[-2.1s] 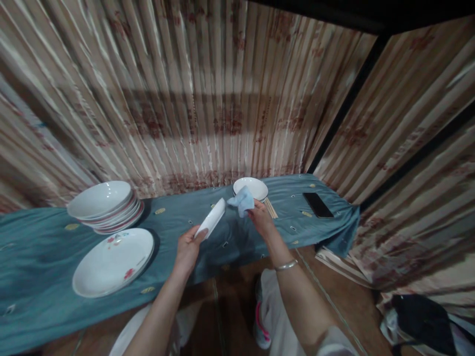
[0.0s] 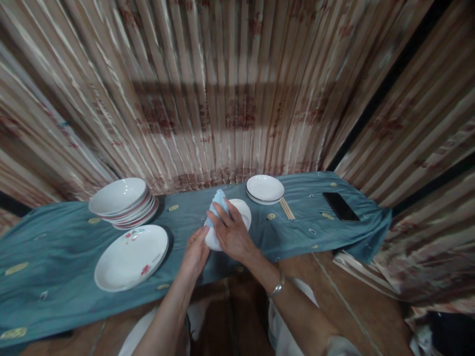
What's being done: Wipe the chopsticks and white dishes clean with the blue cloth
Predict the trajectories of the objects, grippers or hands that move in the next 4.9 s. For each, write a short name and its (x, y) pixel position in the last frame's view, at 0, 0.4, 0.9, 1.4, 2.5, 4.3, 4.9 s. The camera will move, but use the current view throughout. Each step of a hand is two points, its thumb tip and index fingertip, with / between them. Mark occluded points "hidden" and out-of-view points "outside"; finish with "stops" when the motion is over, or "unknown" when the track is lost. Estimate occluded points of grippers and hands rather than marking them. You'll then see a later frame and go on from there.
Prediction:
small white dish: (228, 224) (222, 225) (215, 225) (213, 228) hidden (216, 229) (214, 229)
light blue cloth: (217, 207) (233, 200) (235, 208) (232, 220) (210, 235) (223, 211) (231, 221)
left hand: (213, 225)/(213, 225) (209, 222)/(212, 222) (197, 223)/(202, 222) (198, 226)/(203, 224) unknown
right hand: (217, 227)/(207, 213) (232, 210)/(227, 197) (234, 213)/(232, 202) (227, 230)/(232, 215) (216, 260)/(203, 249) (223, 215)/(222, 206) (229, 238)/(226, 225)

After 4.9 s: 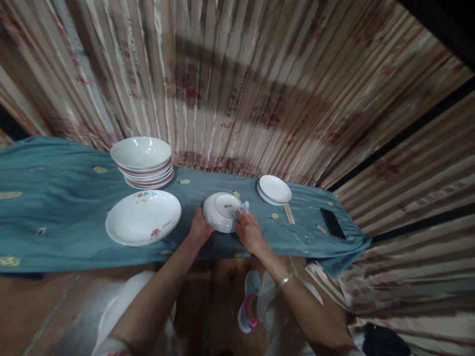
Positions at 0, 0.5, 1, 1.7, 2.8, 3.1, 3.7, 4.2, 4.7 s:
light blue cloth: (242, 209) (220, 209) (229, 197) (239, 210) (212, 200) (225, 191) (237, 202) (242, 214) (231, 220)
right hand: (237, 223)/(235, 211) (217, 218)/(215, 206) (221, 209)/(222, 199) (231, 228)/(231, 214) (210, 209)/(207, 201) (220, 199)/(217, 193) (237, 208)/(237, 198) (234, 224)/(241, 210) (223, 239)/(228, 220)

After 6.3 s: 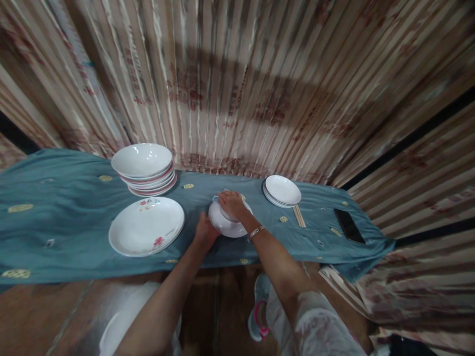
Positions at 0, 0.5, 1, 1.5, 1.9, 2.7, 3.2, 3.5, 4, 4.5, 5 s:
light blue cloth: (218, 198) (240, 200) (250, 210) (248, 224) (238, 236) (212, 208) (214, 199) (225, 196) (246, 204) (254, 216) (257, 223)
right hand: (220, 198)/(218, 196) (241, 201)/(239, 197) (246, 216)/(250, 207) (237, 233)/(249, 222) (227, 249)/(234, 232) (211, 226)/(207, 222) (212, 204)/(211, 203) (226, 197)/(226, 197) (246, 207)/(244, 201) (247, 224)/(251, 214) (256, 226)/(251, 220)

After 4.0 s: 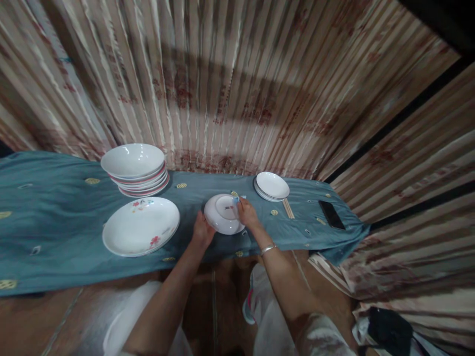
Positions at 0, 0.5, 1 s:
light blue cloth: (238, 201) (246, 211) (249, 217)
left hand: (202, 211)/(213, 205) (205, 209)/(214, 204) (219, 213)/(218, 205)
right hand: (239, 203)/(237, 198) (241, 218)/(244, 209) (249, 220)/(244, 214)

